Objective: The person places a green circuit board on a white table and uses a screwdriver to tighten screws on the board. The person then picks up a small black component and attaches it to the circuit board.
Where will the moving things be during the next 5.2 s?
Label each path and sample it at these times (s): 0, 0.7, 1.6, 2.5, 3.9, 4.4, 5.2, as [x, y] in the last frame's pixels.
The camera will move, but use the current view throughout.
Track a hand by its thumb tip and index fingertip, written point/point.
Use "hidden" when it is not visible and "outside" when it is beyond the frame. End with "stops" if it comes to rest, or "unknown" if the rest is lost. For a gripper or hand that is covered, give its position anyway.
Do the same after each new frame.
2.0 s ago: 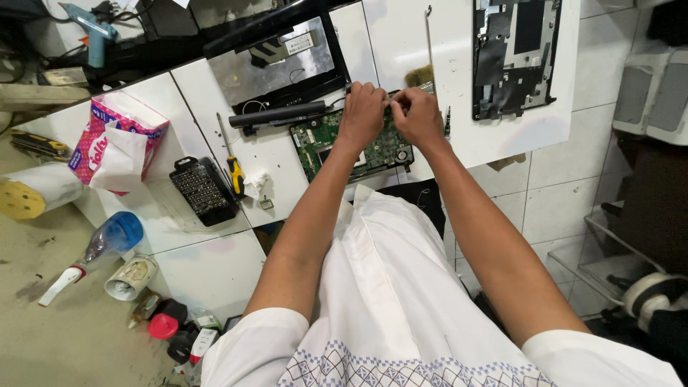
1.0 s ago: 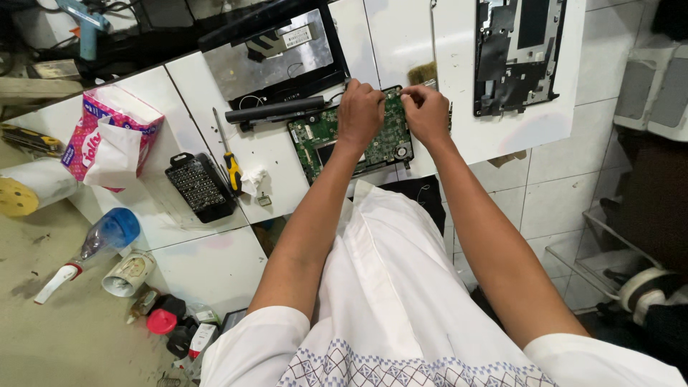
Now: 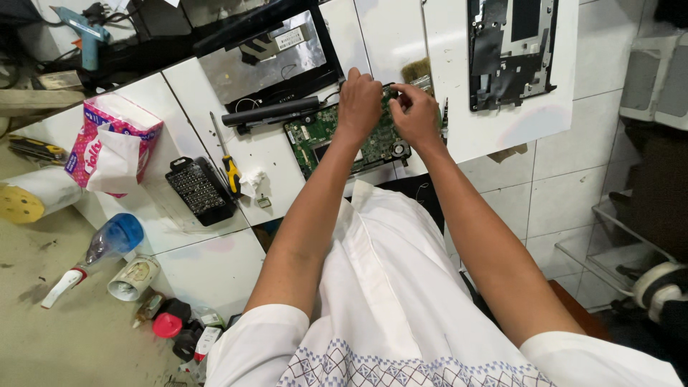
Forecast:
left hand: [370, 92]/[372, 101] [380, 92]/[378, 95] [383, 94]/[378, 98] [383, 95]/[379, 88] [374, 101]/[378, 96] [377, 100]/[378, 96] [390, 125]/[383, 98]
right hand: [392, 100]/[390, 87] [396, 106]/[387, 91] [396, 109]/[386, 93] [396, 111]/[388, 90] [401, 115]/[387, 91] stops

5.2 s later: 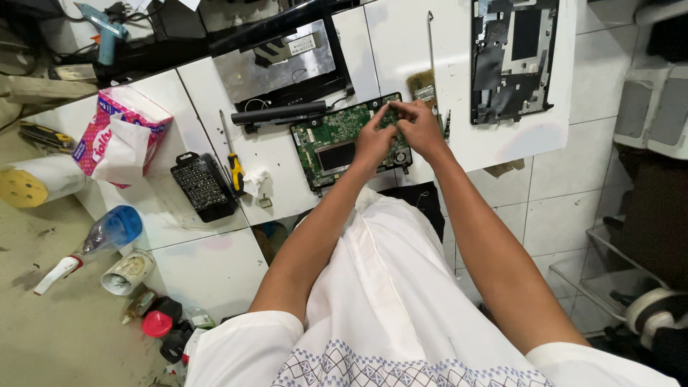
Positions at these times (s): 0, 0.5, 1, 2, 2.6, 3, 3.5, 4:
left hand: [393, 133]/[387, 108] [396, 135]/[389, 109] [332, 197]/[338, 182] [311, 188]/[306, 183] [317, 178]/[308, 181] [324, 179]/[308, 181] [318, 179]/[309, 180] [316, 182]/[305, 182]
right hand: [403, 127]/[389, 102] [403, 132]/[391, 105] [424, 186]/[421, 166] [416, 177]/[408, 154] [415, 186]/[398, 157] [410, 184]/[391, 158] [405, 191]/[389, 161] [402, 186]/[390, 160]

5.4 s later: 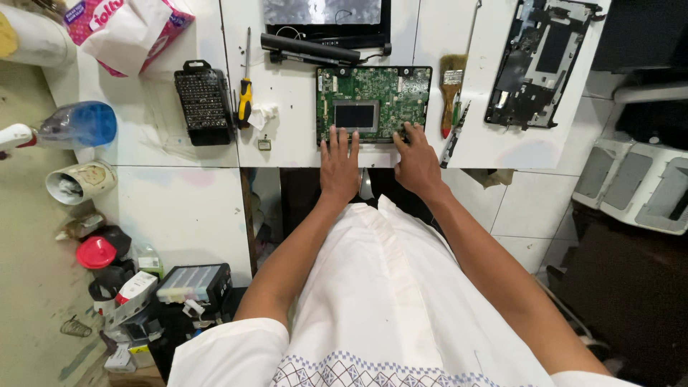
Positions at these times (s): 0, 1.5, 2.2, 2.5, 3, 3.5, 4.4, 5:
left hand: [354, 171]/[356, 134] [395, 162]/[400, 130] [388, 165]/[401, 134] [386, 168]/[402, 137] [394, 166]/[403, 136] [300, 160]/[284, 139] [294, 171]/[288, 152] [297, 172]/[288, 152]
right hand: [402, 162]/[395, 134] [450, 161]/[453, 152] [435, 161]/[452, 156] [433, 162]/[454, 157] stops

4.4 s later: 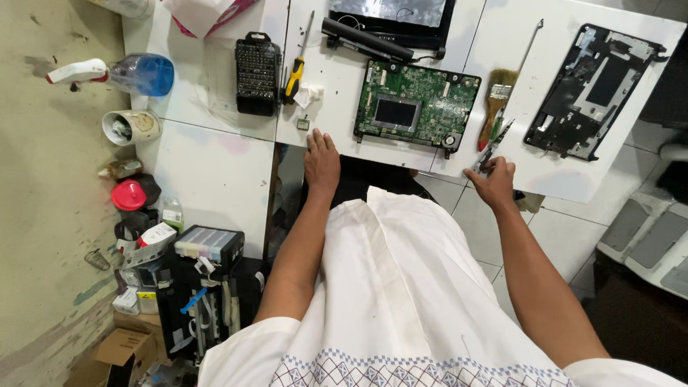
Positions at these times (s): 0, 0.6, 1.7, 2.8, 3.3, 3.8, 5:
green circuit board in black base: [416, 105] [416, 105] [408, 127] stops
long screwdriver with green handle: [517, 75] [517, 75] [517, 75] [483, 84] stops
tiny black screw: hidden hidden hidden hidden hidden [537, 31] [428, 161]
left hand: [328, 154]/[325, 135] [330, 157]/[326, 136] [360, 131]/[348, 134] [350, 132]/[337, 130] [351, 129]/[343, 127] [346, 131]/[342, 127] [426, 161]/[427, 158]
right hand: [463, 171]/[489, 166] [462, 169]/[488, 168] [446, 164]/[455, 155] [479, 102]/[497, 94] [541, 40]/[550, 31] [539, 30]/[537, 33] [430, 163]/[426, 163]

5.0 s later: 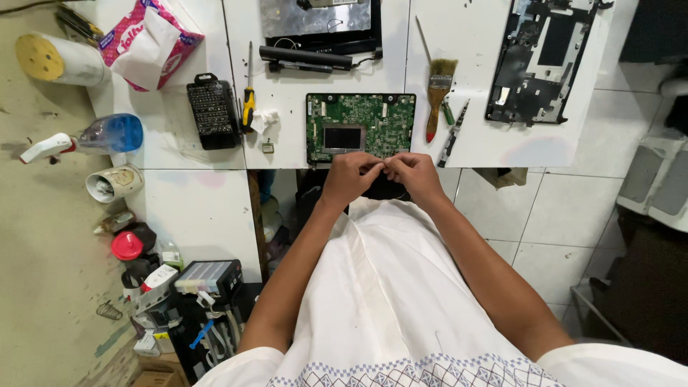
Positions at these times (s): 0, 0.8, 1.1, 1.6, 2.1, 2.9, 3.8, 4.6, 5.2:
tiny black screw: [385, 162] [394, 120] [393, 119] [391, 118] [392, 119] hidden hidden hidden hidden
left hand: [382, 163]/[383, 159] [393, 119]/[393, 119] [391, 120]/[390, 120] [392, 121]/[390, 121] [392, 121]/[389, 122] [384, 136]/[394, 121] [359, 154]/[363, 136] stops
right hand: [388, 163]/[384, 164] [462, 144]/[460, 137] [461, 144]/[461, 138] [451, 142]/[453, 135] [451, 140]/[454, 133] [441, 121]/[448, 109] [396, 123]/[396, 124] stops

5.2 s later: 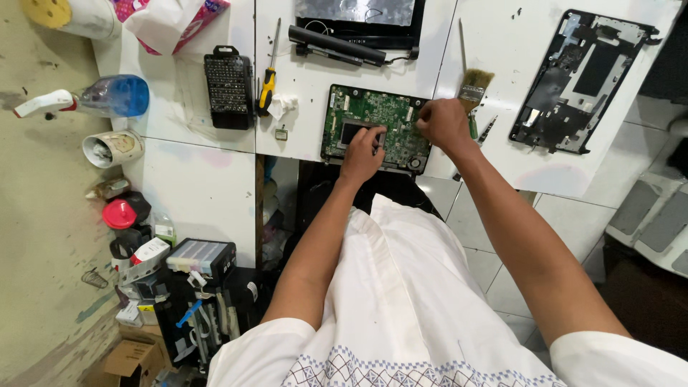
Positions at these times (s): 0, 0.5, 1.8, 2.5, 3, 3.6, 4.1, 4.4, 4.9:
left hand: [378, 148]/[383, 130] [378, 148]/[383, 130] [379, 149]/[382, 132] [378, 150]/[383, 134] [378, 150]/[383, 133] [379, 150]/[383, 134] [380, 150]/[383, 133] [381, 150]/[384, 132] [418, 121]/[422, 114]
right hand: [420, 116]/[421, 117] [422, 122]/[423, 121] [416, 122]/[422, 124] [418, 121]/[420, 123] [418, 121]/[419, 125] [416, 124]/[421, 129] [416, 127]/[419, 123] [418, 125]/[419, 122] [448, 137]/[446, 130]

